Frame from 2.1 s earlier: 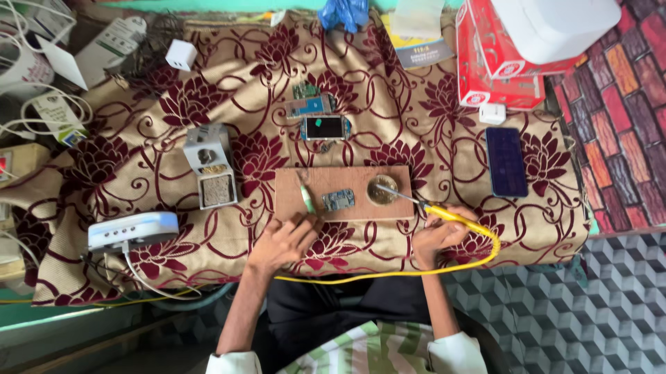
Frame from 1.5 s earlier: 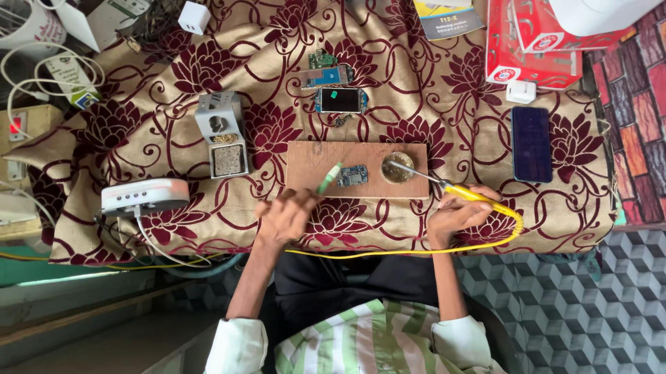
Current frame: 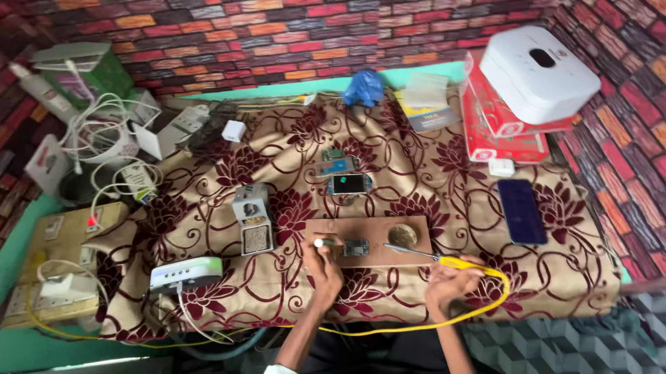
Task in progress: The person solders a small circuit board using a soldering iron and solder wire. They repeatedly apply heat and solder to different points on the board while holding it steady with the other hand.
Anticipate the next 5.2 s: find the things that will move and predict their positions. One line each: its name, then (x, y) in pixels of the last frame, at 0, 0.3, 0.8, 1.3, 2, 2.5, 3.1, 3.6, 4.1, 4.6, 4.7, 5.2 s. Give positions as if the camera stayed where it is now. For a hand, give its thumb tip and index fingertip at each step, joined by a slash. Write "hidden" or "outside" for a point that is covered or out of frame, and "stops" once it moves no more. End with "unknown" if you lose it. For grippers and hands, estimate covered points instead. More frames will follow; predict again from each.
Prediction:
yellow soldering iron: (443, 260) (446, 257) (447, 256) (447, 256) (461, 255) (463, 253) (449, 253) (449, 251) (444, 251) (458, 262) (452, 263) (451, 263)
green and white pen-shaped tool: (326, 243) (323, 247) (321, 251) (333, 256) (327, 252) (337, 257) (335, 252) (333, 251) (335, 252) (325, 246) (328, 246) (335, 248)
left hand: (321, 243)/(327, 238) (323, 251)/(323, 243) (317, 254)/(320, 244) (331, 253)/(333, 248) (326, 251)/(330, 242) (334, 252)/(337, 241) (334, 250)/(334, 237) (332, 249)/(334, 237) (334, 251)/(336, 238) (318, 248)/(307, 232) (319, 245)/(306, 232) (334, 246)/(325, 239)
right hand: (487, 271)/(464, 255) (488, 273)/(465, 255) (487, 268)/(467, 253) (488, 270)/(466, 252) (498, 270)/(480, 254) (494, 266)/(483, 253) (475, 272)/(470, 256) (482, 266)/(473, 253) (474, 262)/(464, 251) (497, 269)/(476, 258) (493, 267)/(470, 257) (491, 272)/(470, 259)

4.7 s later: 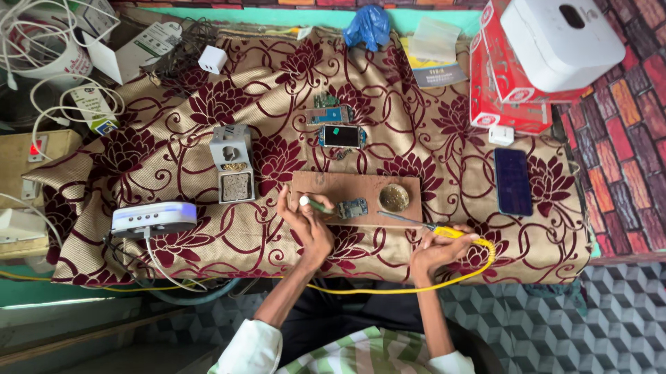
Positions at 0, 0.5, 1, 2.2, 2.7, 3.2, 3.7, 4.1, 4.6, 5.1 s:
yellow soldering iron: (439, 231) (439, 231) (436, 233) (442, 228) (434, 224) (437, 224) (428, 229) (414, 228) (408, 227) (408, 225)
small circuit board: (353, 208) (350, 209) (352, 209) (350, 213) (341, 213) (342, 215) (343, 215) (343, 210) stops
left hand: (304, 202)/(290, 186) (321, 205)/(313, 196) (327, 205)/(320, 190) (303, 208)/(302, 193) (304, 207)/(306, 200) (301, 209)/(306, 207) (308, 212)/(309, 205) (311, 217)/(313, 203) (311, 219)/(315, 203) (314, 213)/(319, 207)
right hand: (480, 239)/(458, 226) (480, 244)/(458, 228) (480, 243)/(457, 228) (480, 242)/(456, 224) (473, 235)/(448, 219) (475, 236)/(449, 221) (468, 232)/(444, 227) (450, 231)/(429, 228) (442, 229)/(423, 227) (442, 226)/(423, 224)

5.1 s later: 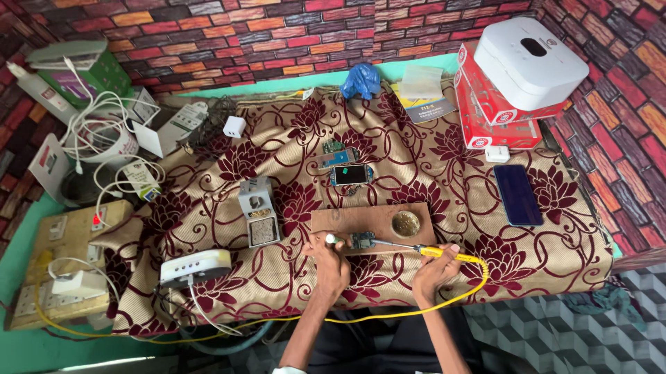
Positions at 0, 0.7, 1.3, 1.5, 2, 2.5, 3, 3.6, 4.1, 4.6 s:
right hand: (457, 247)/(439, 248) (452, 243)/(439, 248) (454, 243)/(439, 247) (455, 242)/(439, 246) (455, 242)/(440, 247) (461, 243)/(446, 246) (462, 241)/(443, 246) (460, 236)/(440, 242) stops

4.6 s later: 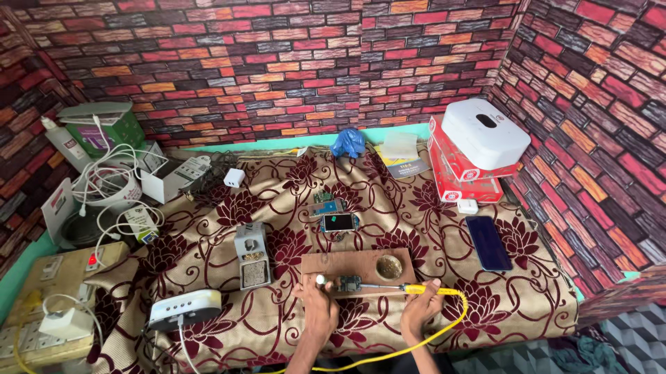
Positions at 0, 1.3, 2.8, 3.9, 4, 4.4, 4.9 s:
yellow soldering iron: (411, 289) (398, 283) (378, 267) (376, 276) (389, 282) (432, 288) (434, 289)
right hand: (437, 283)/(422, 286) (420, 272)/(412, 282) (382, 265)/(385, 262) (377, 273)/(382, 277) (403, 275)/(400, 276) (450, 288)/(447, 292) (456, 286)/(448, 289)

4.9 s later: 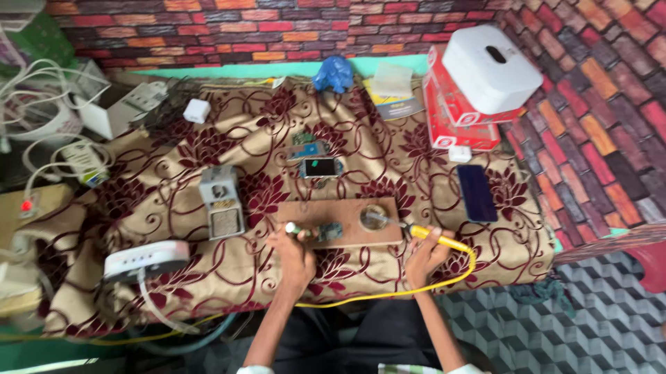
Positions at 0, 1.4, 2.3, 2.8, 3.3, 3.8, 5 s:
yellow soldering iron: (415, 231) (407, 250) (388, 231) (384, 228) (384, 224) (378, 221) (347, 197)
left hand: (303, 247)/(300, 227) (299, 225)/(300, 219) (297, 240)/(298, 229) (295, 239)/(296, 231) (297, 243)/(296, 229) (298, 242)/(296, 230) (300, 250)/(291, 226)
right hand: (438, 228)/(429, 231) (434, 251)/(415, 253) (409, 222)/(402, 231) (401, 215)/(397, 226) (400, 210)/(396, 220) (391, 208)/(389, 217) (339, 206)/(346, 198)

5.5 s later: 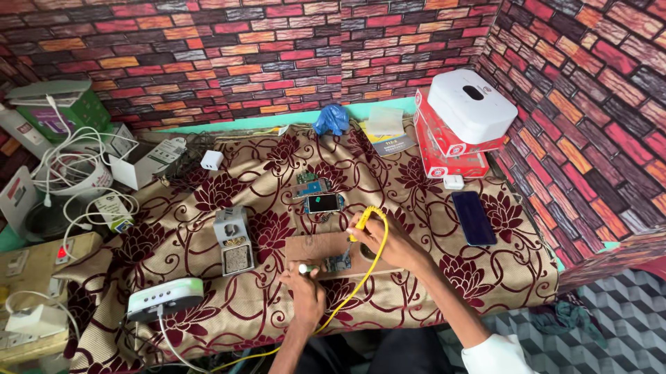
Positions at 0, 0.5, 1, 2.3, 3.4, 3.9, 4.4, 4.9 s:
yellow soldering iron: (355, 234) (362, 242) (412, 265) (405, 272) (394, 272) (387, 265) (358, 241) (365, 235)
right hand: (351, 233)/(357, 230) (360, 244)/(368, 239) (419, 266)/(419, 262) (422, 270)/(417, 267) (406, 271)/(404, 272) (397, 262)/(398, 269) (348, 239)/(359, 241) (357, 231)/(372, 224)

